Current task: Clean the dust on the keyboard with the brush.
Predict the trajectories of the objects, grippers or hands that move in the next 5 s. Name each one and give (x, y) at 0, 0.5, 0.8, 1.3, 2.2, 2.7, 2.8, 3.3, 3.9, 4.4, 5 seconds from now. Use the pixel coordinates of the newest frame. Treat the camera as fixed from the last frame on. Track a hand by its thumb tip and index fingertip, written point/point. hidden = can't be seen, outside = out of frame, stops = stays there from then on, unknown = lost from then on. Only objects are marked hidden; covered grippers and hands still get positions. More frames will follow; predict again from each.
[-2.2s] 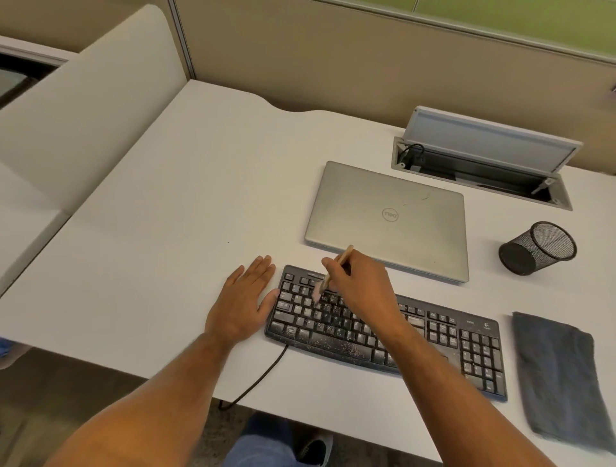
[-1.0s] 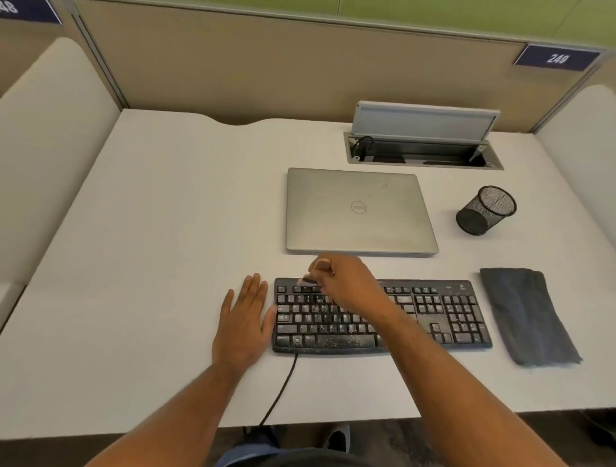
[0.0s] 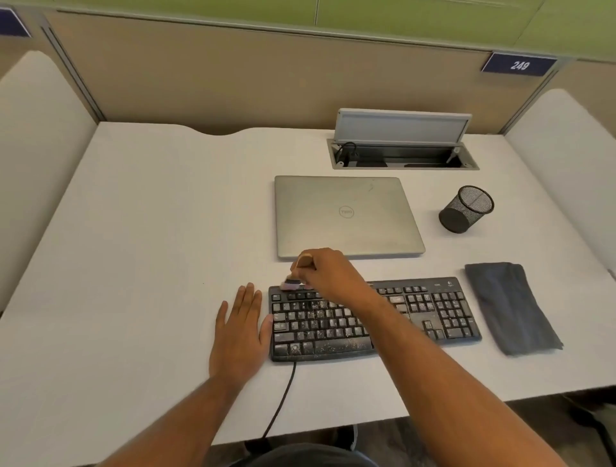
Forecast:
small wooden-handled brush: (296, 275) (302, 272) (329, 271) (342, 273) (335, 273) (337, 271) (349, 275) (349, 274) (357, 273) (372, 271) (318, 279)
right hand: (296, 270)/(294, 273) (302, 267)/(299, 273) (330, 264)/(330, 270) (340, 265)/(340, 271) (335, 267)/(334, 274) (337, 265)/(336, 269) (347, 269)/(347, 272) (347, 267)/(347, 270) (354, 266)/(354, 269) (370, 265)/(371, 269) (318, 274)/(315, 279)

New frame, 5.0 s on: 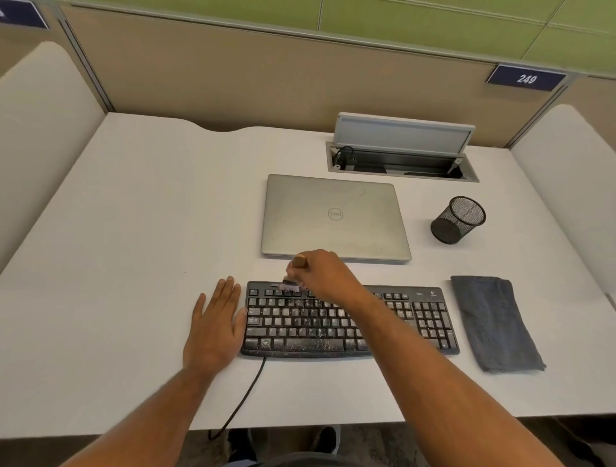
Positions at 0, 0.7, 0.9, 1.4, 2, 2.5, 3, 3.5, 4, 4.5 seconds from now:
small wooden-handled brush: (293, 276) (318, 278) (321, 272) (320, 273) (312, 283) (295, 274) (322, 279) (309, 282) (295, 273) (315, 275)
right hand: (293, 271)/(290, 276) (322, 252)/(324, 283) (327, 258)/(328, 276) (327, 258)/(327, 280) (316, 269)/(318, 289) (297, 258)/(297, 274) (322, 274)/(319, 278) (313, 276)/(310, 283) (295, 265)/(292, 270) (311, 270)/(315, 275)

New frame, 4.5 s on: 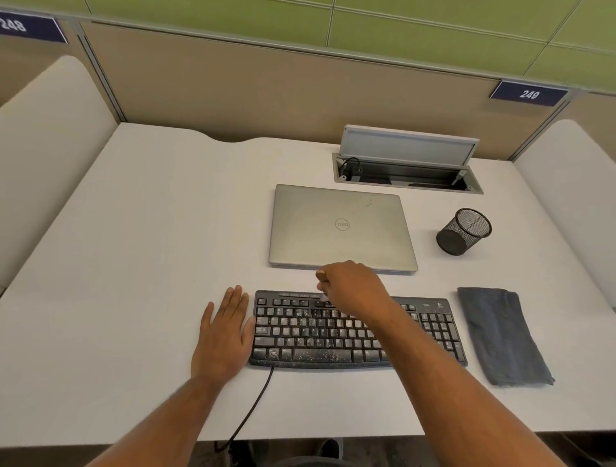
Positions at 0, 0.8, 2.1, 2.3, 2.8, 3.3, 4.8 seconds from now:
small wooden-handled brush: (323, 285) (298, 280) (332, 283) (329, 293) (339, 290) (360, 289) (370, 285)
right hand: (320, 280)/(323, 285) (304, 265)/(304, 288) (341, 266)/(339, 287) (336, 280)/(338, 297) (342, 271)/(345, 291) (357, 281)/(358, 288) (371, 271)/(372, 288)

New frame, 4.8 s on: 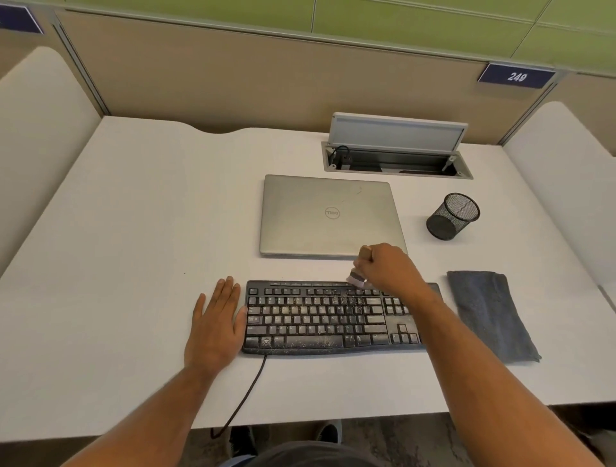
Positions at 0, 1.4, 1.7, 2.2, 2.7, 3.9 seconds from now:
small wooden-handled brush: (360, 272) (354, 281) (355, 285) (361, 275) (366, 275) (384, 268)
right hand: (360, 258)/(362, 274) (363, 258)/(357, 289) (360, 265)/(360, 291) (369, 254)/(366, 285) (376, 254)/(372, 284) (395, 250)/(388, 269)

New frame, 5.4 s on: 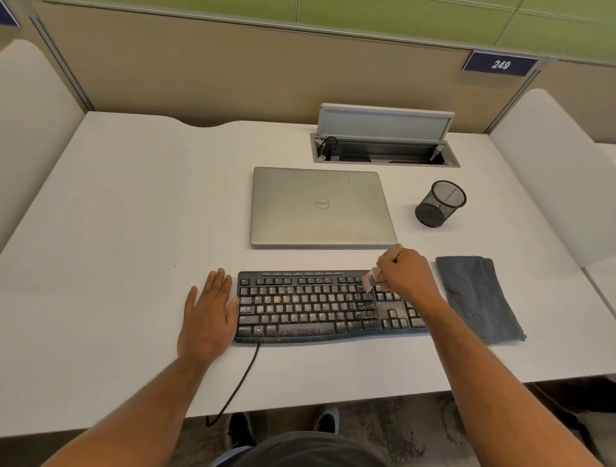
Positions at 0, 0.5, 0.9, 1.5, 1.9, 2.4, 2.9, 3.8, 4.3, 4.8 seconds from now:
small wooden-handled brush: (377, 272) (381, 271) (377, 270) (374, 274) (372, 267) (366, 268) (363, 272) (357, 271) (351, 277) (350, 276)
right hand: (386, 257)/(380, 277) (388, 259)/(381, 281) (385, 260)/(377, 276) (381, 252)/(378, 278) (379, 253)/(376, 275) (372, 252)/(370, 273) (370, 254)/(368, 274) (364, 255)/(361, 275) (356, 261)/(354, 277) (349, 272)/(346, 276)

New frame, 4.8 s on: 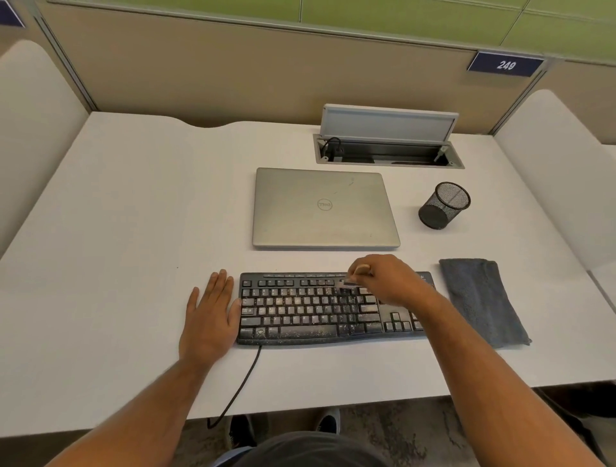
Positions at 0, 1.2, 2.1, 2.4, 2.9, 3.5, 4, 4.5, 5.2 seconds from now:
small wooden-handled brush: (352, 278) (386, 286) (381, 280) (386, 270) (372, 278) (368, 279) (366, 284) (369, 284) (367, 277)
right hand: (351, 274)/(349, 278) (390, 268)/(398, 285) (387, 261)/(385, 286) (388, 260)/(384, 279) (376, 261)/(372, 279) (374, 261)/(366, 280) (371, 267)/(365, 283) (372, 265)/(375, 289) (369, 263)/(369, 278)

